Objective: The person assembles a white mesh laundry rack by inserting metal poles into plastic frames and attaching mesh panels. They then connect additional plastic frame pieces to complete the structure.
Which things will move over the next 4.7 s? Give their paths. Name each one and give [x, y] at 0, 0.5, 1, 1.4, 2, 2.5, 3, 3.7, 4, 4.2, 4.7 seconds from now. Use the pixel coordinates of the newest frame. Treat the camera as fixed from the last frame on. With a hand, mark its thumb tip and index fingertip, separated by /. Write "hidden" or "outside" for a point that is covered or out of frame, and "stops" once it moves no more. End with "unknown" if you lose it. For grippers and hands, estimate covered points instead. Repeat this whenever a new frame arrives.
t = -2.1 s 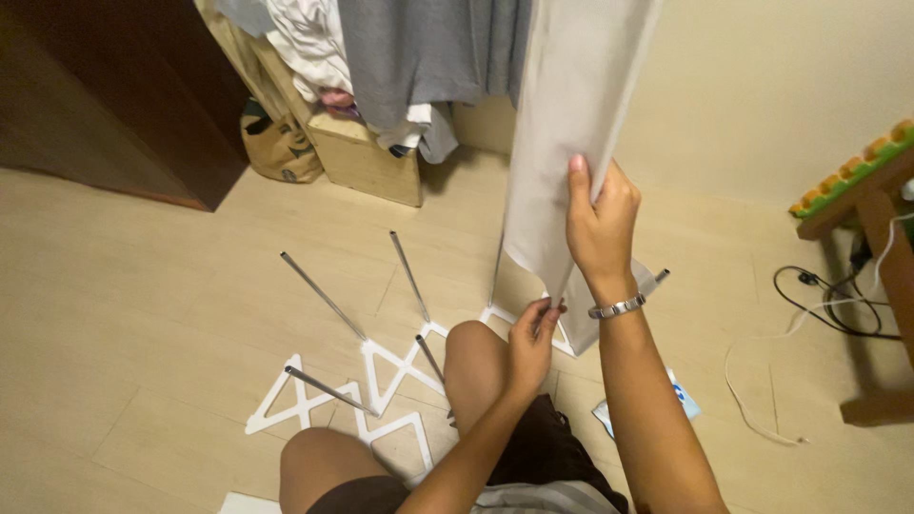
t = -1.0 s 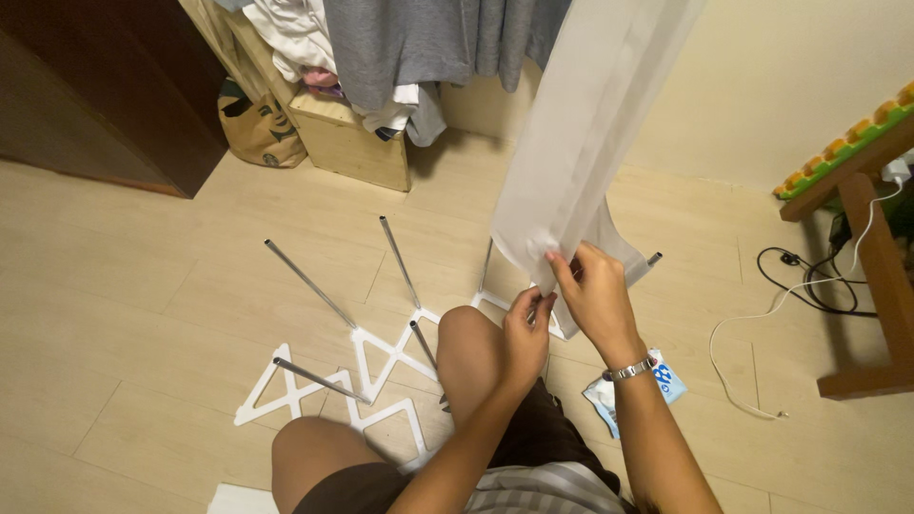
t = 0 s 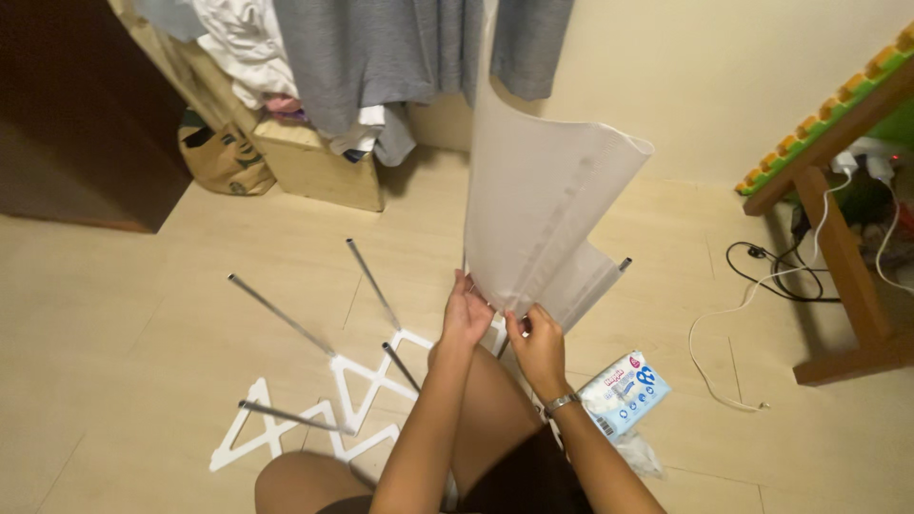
white mesh panel: [536, 200] [497, 155] [489, 195] [474, 231] [485, 209] [484, 219] [473, 247] [481, 271] [483, 279] [487, 286] [488, 291]
left hand: [458, 274]/[482, 268] [464, 255]/[477, 244] [485, 257]/[494, 250] [489, 267]/[494, 261] [471, 237]/[473, 227] [456, 231]/[466, 224] [454, 251]/[463, 250] [455, 245]/[469, 252] [452, 252]/[470, 259] [446, 230]/[470, 251] [446, 233]/[469, 250]
right hand: [508, 313]/[523, 326] [520, 317]/[531, 300] [516, 299]/[528, 297] [514, 308]/[521, 298] [514, 304]/[520, 288] [509, 312]/[516, 308] [503, 314]/[513, 308] [500, 309]/[511, 298] [493, 306]/[513, 287] [502, 304]/[514, 297] [502, 310]/[514, 300]

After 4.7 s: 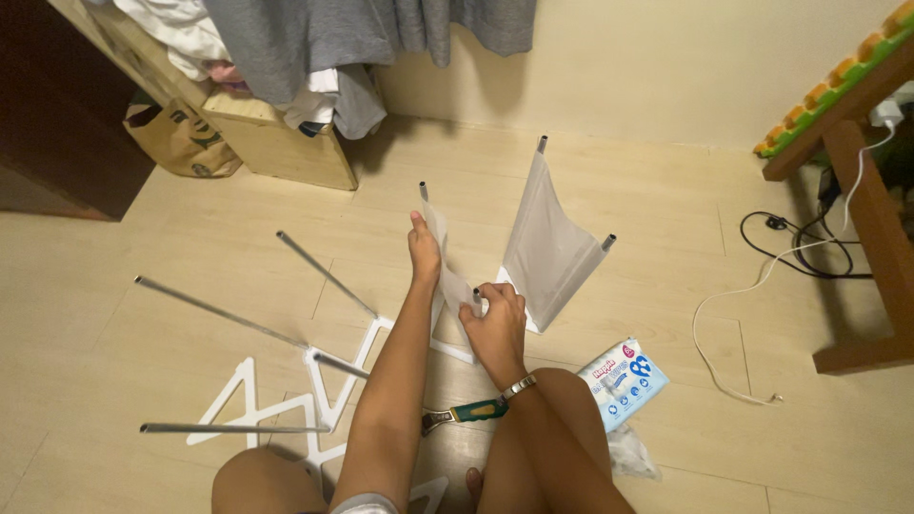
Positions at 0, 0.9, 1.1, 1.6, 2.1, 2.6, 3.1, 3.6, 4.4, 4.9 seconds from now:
white mesh panel: [450, 283] [422, 314] stops
left hand: [411, 215]/[439, 233] [364, 446]/[375, 429] outside outside outside outside outside outside [182, 462]/[58, 441] [98, 359]/[141, 319]
right hand: [462, 305]/[476, 293] [370, 354]/[365, 333] [307, 421]/[298, 406] [235, 484]/[222, 469] outside outside outside outside [129, 365]/[121, 364] [200, 276]/[177, 241]

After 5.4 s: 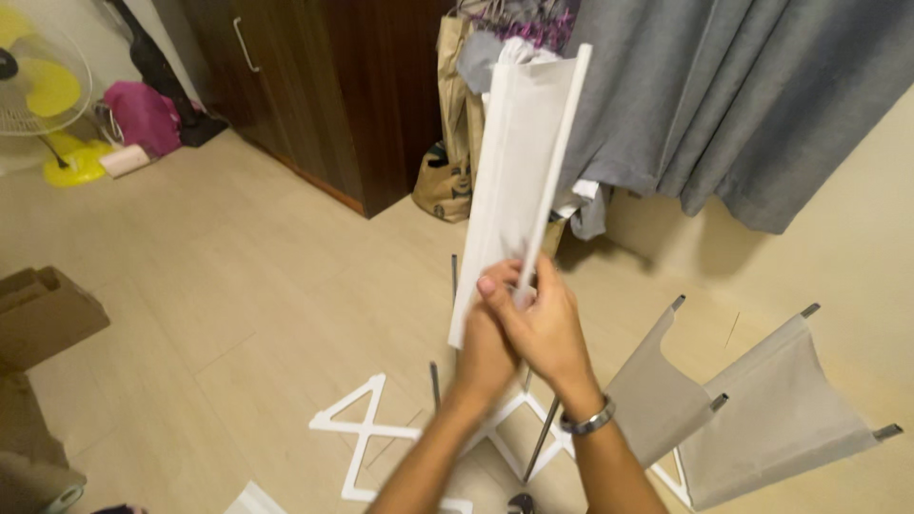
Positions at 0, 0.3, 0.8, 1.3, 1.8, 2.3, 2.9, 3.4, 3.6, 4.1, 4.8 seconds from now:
white mesh panel: [517, 186] [566, 227] [682, 172] [700, 197] [756, 169] [768, 171] [762, 172] [689, 193] [689, 189] [686, 176] [644, 176]
left hand: [533, 302]/[525, 278] [529, 298]/[523, 276] [529, 260]/[531, 258] [548, 250]/[558, 257] [555, 250]/[561, 257] [551, 256]/[561, 256] [547, 263]/[556, 265] [557, 263]/[569, 264] [555, 265]/[564, 267] [553, 265]/[563, 266] [557, 262]/[569, 261]
right hand: [495, 285]/[519, 252] [590, 266]/[584, 259] [632, 270]/[645, 254] [645, 295]/[647, 286] [690, 291]/[692, 284] [693, 289]/[695, 284] [691, 291]/[695, 281] [683, 286]/[681, 274] [681, 287]/[677, 278] [671, 286]/[666, 280] [662, 289]/[669, 257]

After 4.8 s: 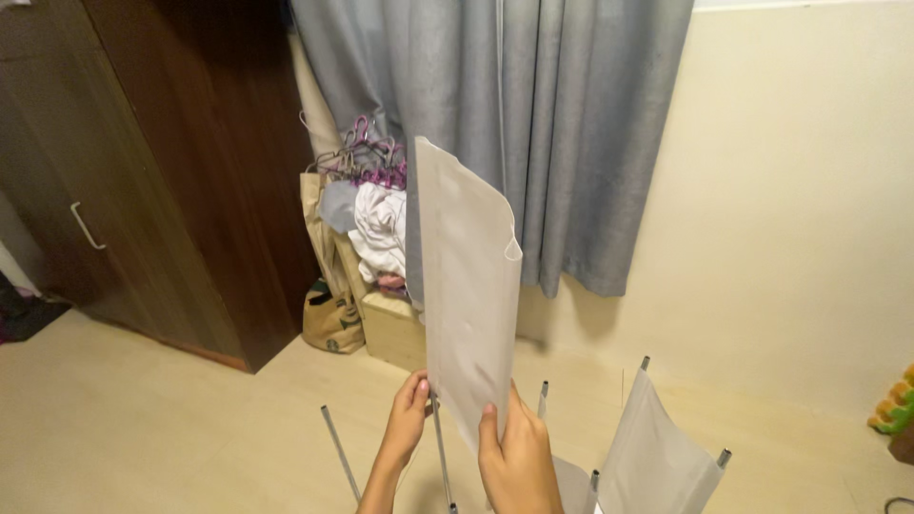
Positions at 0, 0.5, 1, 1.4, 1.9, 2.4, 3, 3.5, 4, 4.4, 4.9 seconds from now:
white mesh panel: [468, 293] [485, 292] [490, 281] [467, 275] [462, 280] [461, 273] [461, 290] [457, 286] [493, 291] [486, 294] [503, 284]
left hand: [426, 382]/[439, 376] [431, 384]/[440, 379] [430, 386]/[437, 381] [430, 384]/[436, 378] [415, 384]/[412, 369] [309, 460]/[346, 424] [411, 404]/[414, 387] [432, 402]/[438, 391] [426, 388]/[438, 384] stops
right hand: [493, 404]/[493, 370] [491, 404]/[488, 383] [486, 407]/[482, 388] [490, 408]/[488, 375] [495, 411]/[492, 372] [495, 410]/[497, 371] [489, 414]/[482, 384] [484, 414]/[479, 381] [495, 410]/[492, 401] [487, 413]/[484, 400] [487, 409]/[483, 415]

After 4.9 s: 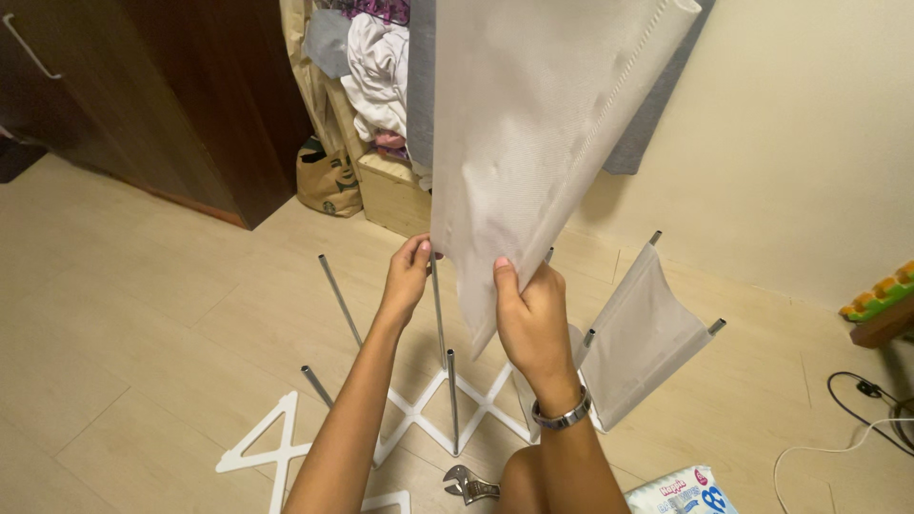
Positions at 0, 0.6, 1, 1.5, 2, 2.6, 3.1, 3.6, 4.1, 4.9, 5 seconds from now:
white mesh panel: [528, 128] [550, 127] [560, 130] [579, 132] [571, 137] [501, 149] [459, 164] [462, 165] [479, 170] [478, 182] [480, 184]
left hand: [428, 242]/[439, 237] [425, 239]/[439, 245] [425, 239]/[439, 241] [429, 240]/[438, 240] [425, 241]/[436, 242] [411, 275]/[413, 266] [447, 362]/[463, 359] [452, 362]/[470, 362] [451, 360]/[471, 367] [442, 349]/[469, 355] [448, 350]/[469, 357]
right hand: [503, 258]/[496, 266] [505, 257]/[502, 258] [507, 256]/[503, 254] [523, 253]/[517, 240] [527, 252]/[518, 243] [490, 253]/[487, 260] [472, 208]/[477, 240] [467, 210]/[473, 243] [466, 249]/[473, 278] [444, 289]/[460, 325] [445, 293]/[460, 323]

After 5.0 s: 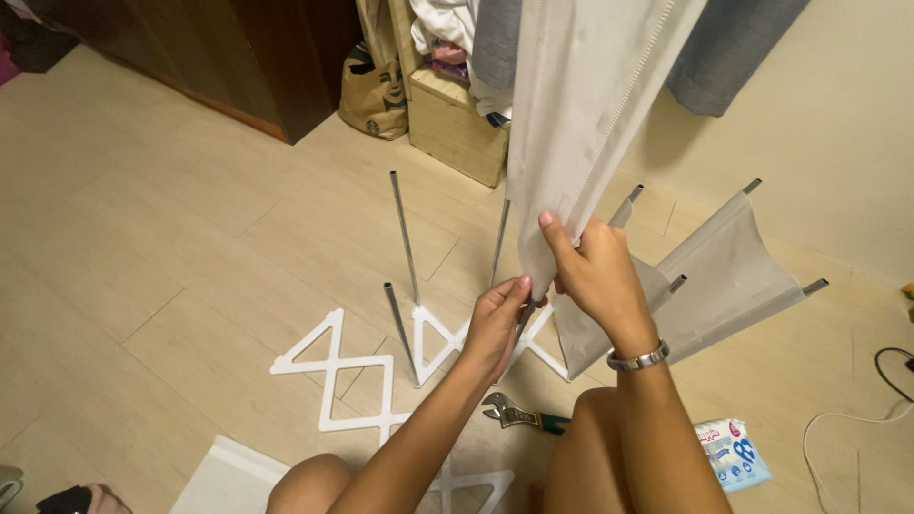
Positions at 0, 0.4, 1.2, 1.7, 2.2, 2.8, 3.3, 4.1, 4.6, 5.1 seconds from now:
white mesh panel: [590, 100] [589, 113] [578, 128] [572, 136] [557, 139] [568, 136] [539, 142] [511, 261] [505, 251] [502, 266]
left hand: [522, 278]/[541, 288] [520, 279]/[533, 286] [519, 281]/[534, 288] [521, 280]/[537, 287] [522, 283]/[534, 288] [512, 311]/[524, 311] [490, 318]/[487, 308] [486, 317]/[491, 316] [530, 309]/[502, 267] [511, 331]/[501, 303]
right hand: [545, 215]/[549, 249] [509, 300]/[538, 270] [524, 305]/[537, 294] [524, 307]/[539, 295] [524, 304]/[540, 288] [524, 295]/[586, 232] [634, 125]/[601, 24] [532, 218]/[508, 222] [506, 237]/[506, 208] [502, 255]/[497, 219]

